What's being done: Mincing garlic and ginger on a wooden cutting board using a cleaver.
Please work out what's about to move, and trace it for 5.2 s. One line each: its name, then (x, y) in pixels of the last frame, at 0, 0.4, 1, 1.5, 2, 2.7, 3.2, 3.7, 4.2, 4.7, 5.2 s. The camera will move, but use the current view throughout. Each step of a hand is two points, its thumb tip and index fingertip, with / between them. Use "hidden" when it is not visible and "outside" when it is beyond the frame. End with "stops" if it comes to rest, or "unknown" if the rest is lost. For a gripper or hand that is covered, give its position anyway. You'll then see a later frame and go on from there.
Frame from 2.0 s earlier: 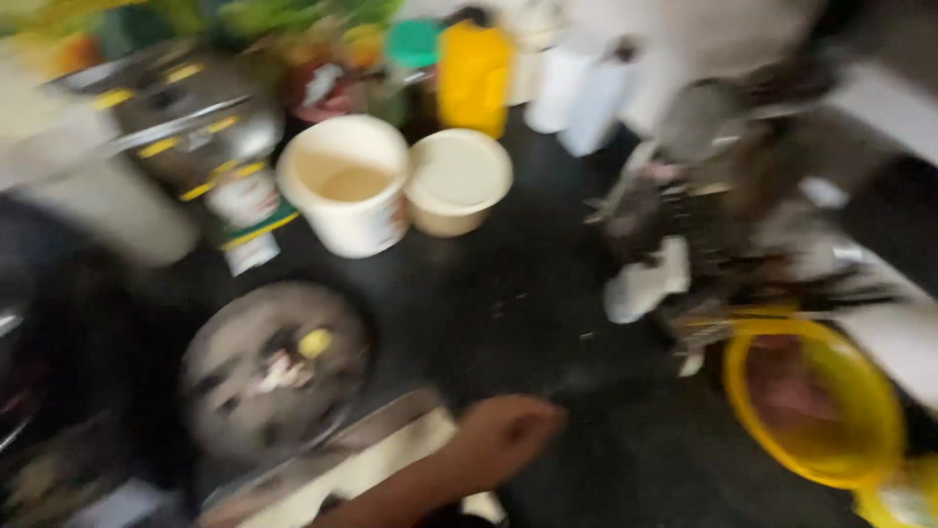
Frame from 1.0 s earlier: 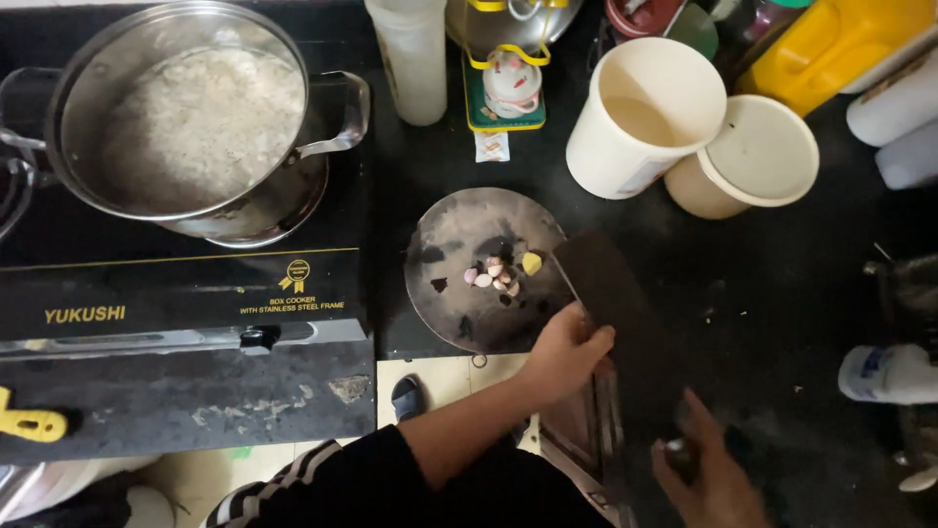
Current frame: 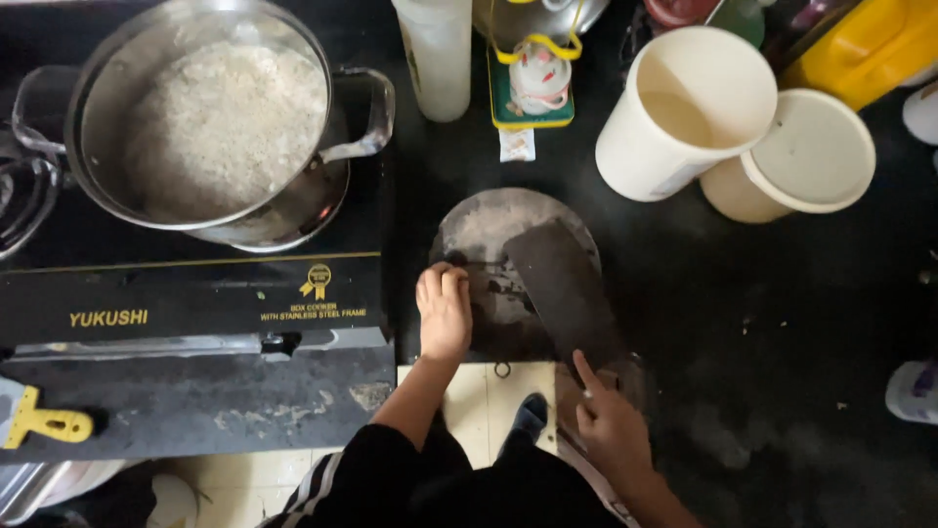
wide dark cleaver: (564, 293) (563, 289) (589, 308) (573, 270) (551, 279) (586, 273) (552, 267) (551, 266) (559, 249) (531, 273) (538, 279)
left hand: (464, 279)/(464, 271) (464, 283)/(461, 264) (514, 275)/(530, 237) (483, 288)/(479, 279) (473, 289)/(464, 274) (530, 259)/(529, 241) (484, 290)/(479, 278) (491, 268)/(486, 247) (471, 283)/(467, 263) (464, 297)/(460, 293) (490, 289)/(486, 284)
right hand: (586, 402)/(581, 348) (587, 400)/(580, 345) (598, 410)/(606, 344) (587, 374)/(590, 324) (579, 380)/(574, 328) (597, 387)/(608, 326) (582, 375)/(574, 323) (587, 380)/(583, 325) (584, 373)/(577, 323) (570, 380)/(560, 332) (576, 390)/(569, 334)

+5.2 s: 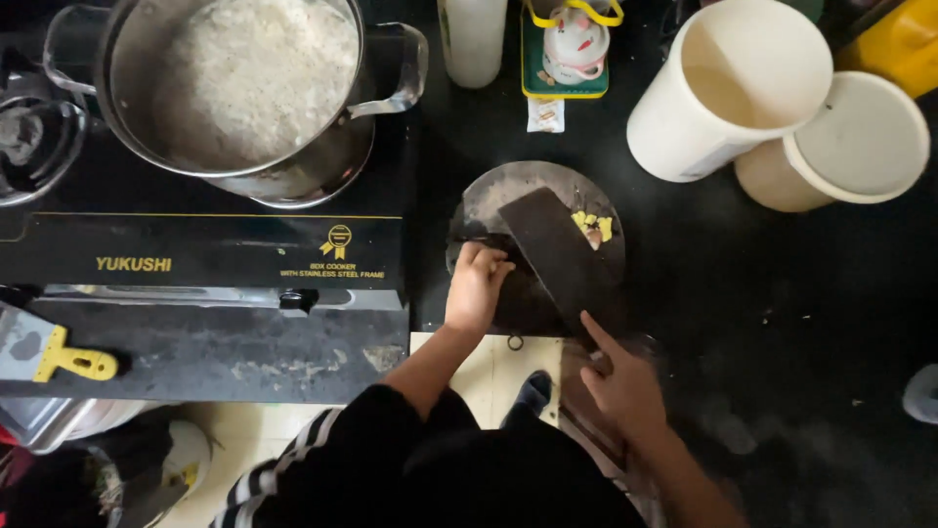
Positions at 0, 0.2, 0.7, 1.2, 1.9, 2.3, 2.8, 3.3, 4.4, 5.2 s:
wide dark cleaver: (560, 260) (596, 252) (563, 251) (563, 256) (548, 265) (557, 261) (604, 246) (556, 251) (556, 256) (564, 262)
bunch of peeled garlic cloves: (549, 233) (549, 233) hidden hidden hidden hidden (556, 246) hidden (517, 257) hidden
left hand: (510, 267)/(506, 261) (555, 261)/(553, 249) (485, 265)/(476, 265) (512, 271)/(507, 253) (464, 303)/(465, 275) (484, 283)/(477, 269) (559, 252)/(546, 228) (490, 290)/(477, 269) (505, 277)/(497, 241) (565, 242)/(583, 231)
right hand: (590, 373)/(587, 317) (612, 375)/(620, 313) (587, 364)/(582, 312) (593, 368)/(589, 315) (581, 367)/(572, 317) (590, 377)/(577, 321) (607, 363)/(620, 307) (594, 357)/(583, 307) (578, 371)/(581, 311) (588, 360)/(576, 305)

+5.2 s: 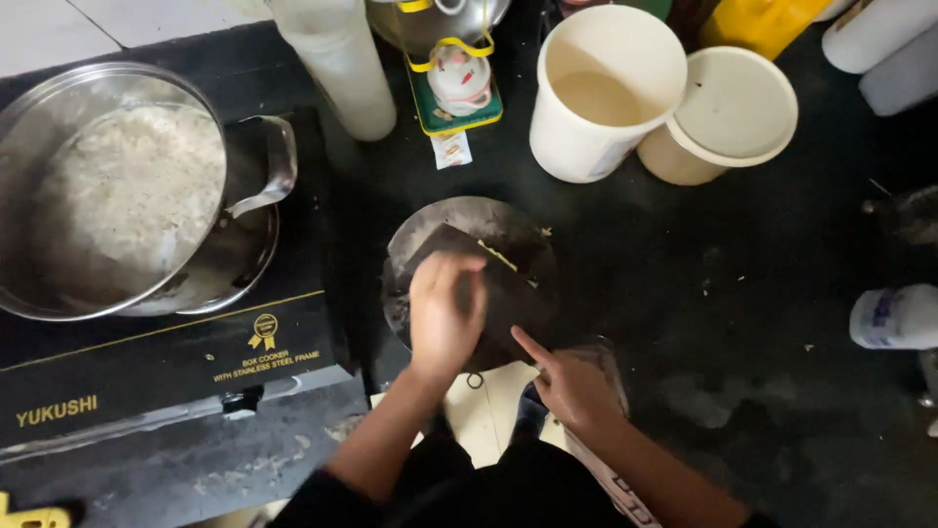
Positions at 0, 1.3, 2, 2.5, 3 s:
wide dark cleaver: (491, 286) (495, 260) (467, 291) (507, 287) (547, 322)
left hand: (471, 276)/(483, 262) (443, 304)/(449, 288) (402, 336)/(389, 299) (526, 365)/(524, 308) (491, 288)/(460, 252)
right hand: (539, 376)/(514, 325) (560, 368)/(540, 298) (537, 377)/(508, 327) (576, 393)/(591, 407) (607, 424)/(631, 440)

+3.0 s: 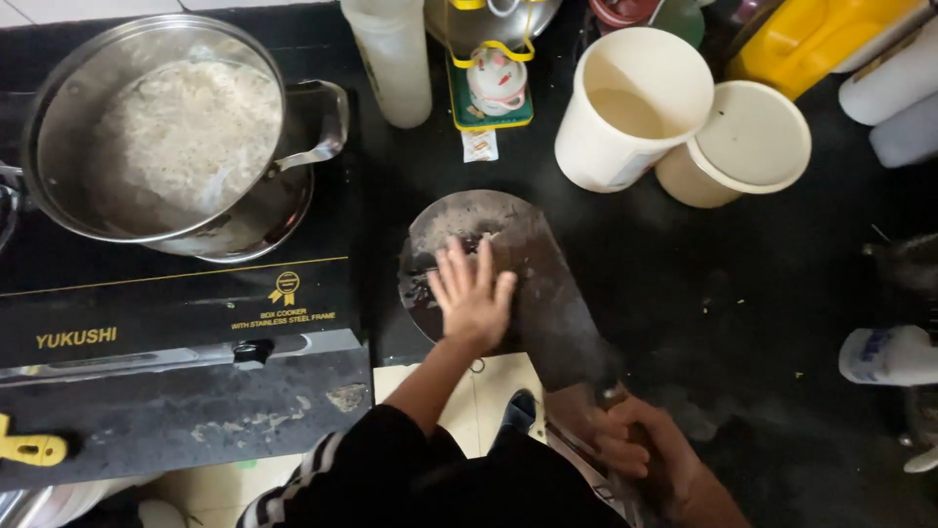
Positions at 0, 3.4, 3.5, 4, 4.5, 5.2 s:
narrow kitchen knife: hidden (694, 500) (659, 429) (560, 214) (585, 249) (553, 240)
yellow ginger piece: (511, 259) (511, 259) (511, 259) (511, 259) (511, 259) (496, 248)
left hand: (511, 276)/(485, 240) (452, 361)/(452, 338) (450, 343)/(441, 311) (461, 289)/(453, 270) (468, 288)/(463, 275) (540, 269)/(529, 255)
right hand: (606, 417)/(627, 435) outside (636, 514)/(664, 512) (580, 279)/(578, 272) (589, 309)/(586, 320) (561, 297)/(563, 291)

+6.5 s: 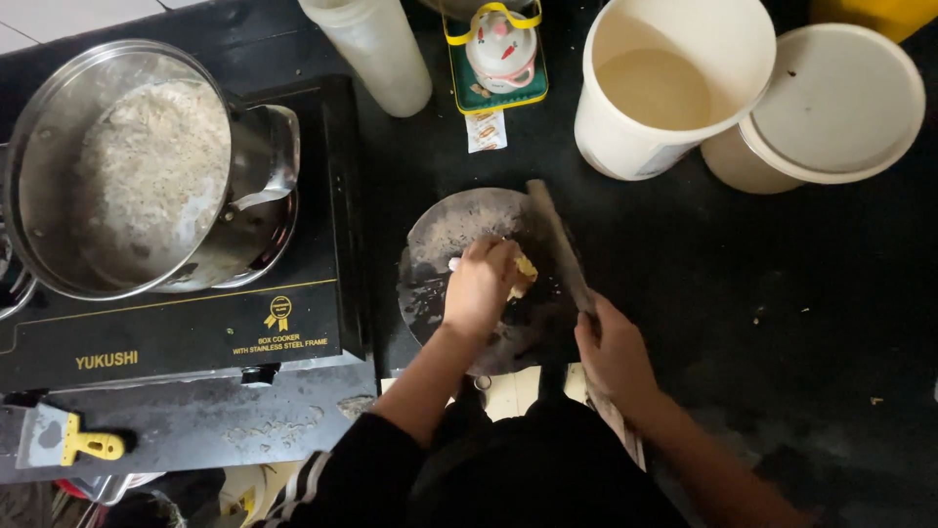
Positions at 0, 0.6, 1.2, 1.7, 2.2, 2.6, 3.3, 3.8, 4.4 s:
narrow kitchen knife: (561, 249) (511, 249) (516, 247) (514, 242) (513, 244) (509, 240) (513, 258) stops
left hand: (518, 270)/(519, 255) (508, 276)/(505, 275) (511, 281)/(505, 280) (502, 271)/(502, 278) (500, 274)/(499, 282) (506, 280)/(505, 283) stops
right hand: (579, 316)/(582, 303) (556, 315)/(551, 297) (561, 314)/(557, 311) (555, 308)/(550, 305) (551, 311)/(544, 304) (553, 301)/(543, 287) (552, 326)/(545, 317) (549, 321)/(545, 313) (554, 319)/(543, 299)

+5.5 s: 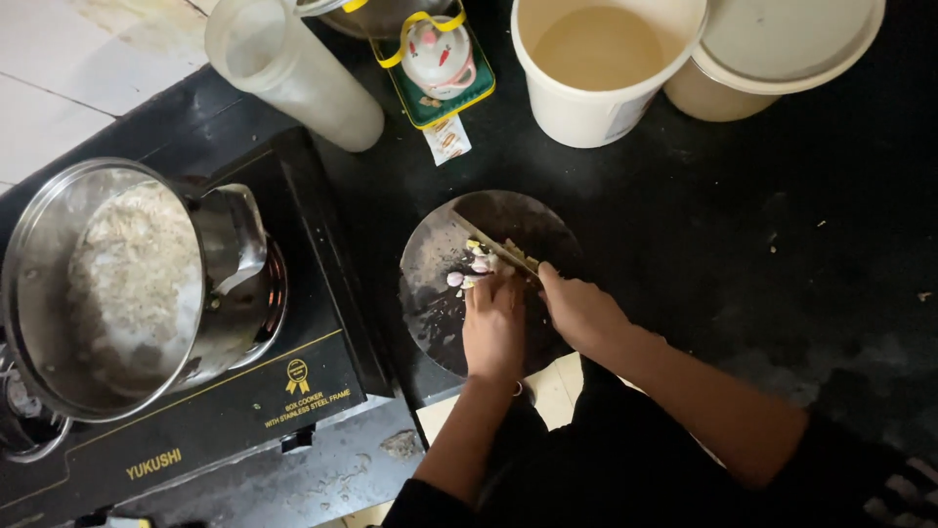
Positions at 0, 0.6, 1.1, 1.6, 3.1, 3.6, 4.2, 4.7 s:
left hand: (521, 295)/(513, 287) (503, 278)/(499, 275) (500, 278)/(497, 286) (495, 284)/(500, 290) (505, 269)/(473, 259) (492, 278)/(490, 289) stops
right hand: (550, 292)/(543, 277) (548, 293)/(544, 283) (541, 285)/(540, 290) (552, 297)/(540, 293) (549, 298)/(544, 280) (540, 305)/(536, 290) (539, 304)/(535, 297) (538, 304)/(536, 308)

